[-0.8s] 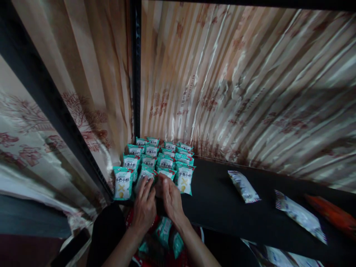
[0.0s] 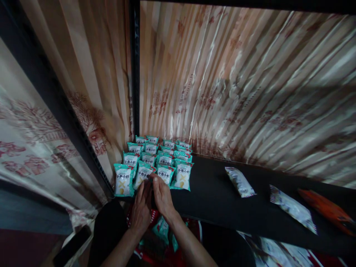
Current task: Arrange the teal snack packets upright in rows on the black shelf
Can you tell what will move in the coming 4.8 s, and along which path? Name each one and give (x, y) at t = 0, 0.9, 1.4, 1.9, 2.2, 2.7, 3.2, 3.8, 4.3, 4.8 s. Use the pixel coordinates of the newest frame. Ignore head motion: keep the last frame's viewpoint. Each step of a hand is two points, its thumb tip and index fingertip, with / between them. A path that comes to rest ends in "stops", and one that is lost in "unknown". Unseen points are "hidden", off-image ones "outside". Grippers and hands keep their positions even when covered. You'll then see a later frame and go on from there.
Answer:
left hand: (148, 200)/(152, 185) (149, 201)/(154, 187) (162, 197)/(167, 185) (161, 196)/(166, 185) (162, 196)/(165, 185) (162, 196)/(166, 186) (169, 158)/(172, 153) (160, 145)/(163, 146) (162, 147)/(167, 148) (162, 150)/(167, 152)
right hand: (156, 178)/(150, 175) (167, 187)/(165, 178) (170, 186)/(168, 178) (167, 175)/(171, 167) (166, 174)/(169, 166) (172, 168)/(173, 159) (178, 149)/(176, 151) (173, 147)/(172, 148) (171, 146)/(171, 148) (174, 140)/(173, 141)

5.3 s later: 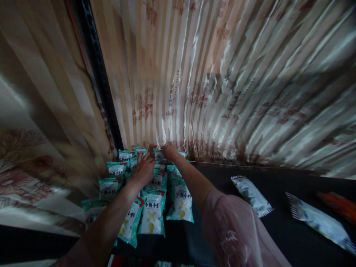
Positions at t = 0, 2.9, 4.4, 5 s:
left hand: (149, 168)/(156, 167) (155, 168)/(162, 168) (159, 170)/(166, 169) (162, 173)/(168, 170)
right hand: (163, 151)/(162, 150) (188, 159)/(180, 164) (191, 161)/(178, 163) (201, 171)/(186, 172)

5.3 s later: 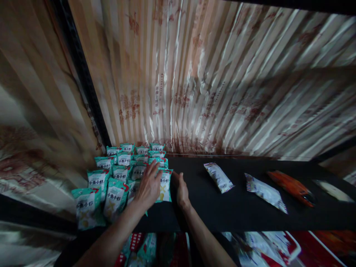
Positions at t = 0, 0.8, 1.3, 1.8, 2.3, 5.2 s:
teal snack packet: (164, 185) (160, 184) (158, 183) (157, 183) stops
left hand: (156, 179)/(162, 172) (162, 221)/(169, 210) (157, 225)/(164, 210) stops
right hand: (181, 172)/(169, 171) (178, 188)/(171, 180) (173, 199)/(167, 190) stops

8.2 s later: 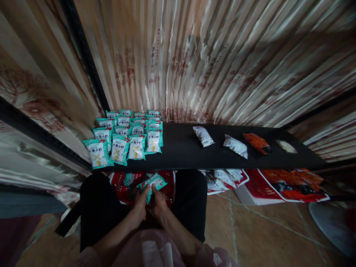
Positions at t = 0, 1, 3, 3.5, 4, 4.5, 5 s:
teal snack packet: (152, 187) (149, 191) (150, 194) (152, 193) (151, 188) (147, 192) (148, 194)
right hand: (152, 183)/(152, 188) (156, 184)/(157, 185) (155, 191)/(154, 191) (155, 192)/(155, 188) (154, 197)/(154, 186) (150, 205)/(150, 188) (154, 208)/(149, 188)

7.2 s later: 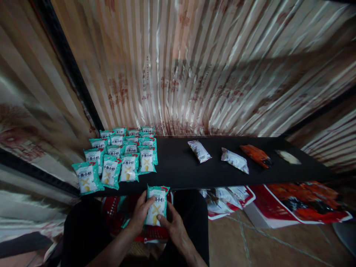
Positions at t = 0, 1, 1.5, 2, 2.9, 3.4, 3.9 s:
teal snack packet: (156, 205) (173, 173) (175, 156) (170, 143) (162, 135) stops
left hand: (156, 197)/(155, 192) (169, 171)/(165, 168) (170, 162)/(169, 157) (170, 149)/(168, 146) (164, 139)/(163, 139) (170, 139)/(167, 137) (170, 138)/(167, 137)
right hand: (159, 214)/(160, 200) (175, 180)/(176, 171) (177, 163)/(176, 157) (171, 148)/(173, 143) (164, 140)/(163, 135) (163, 140)/(162, 136) (163, 141)/(161, 138)

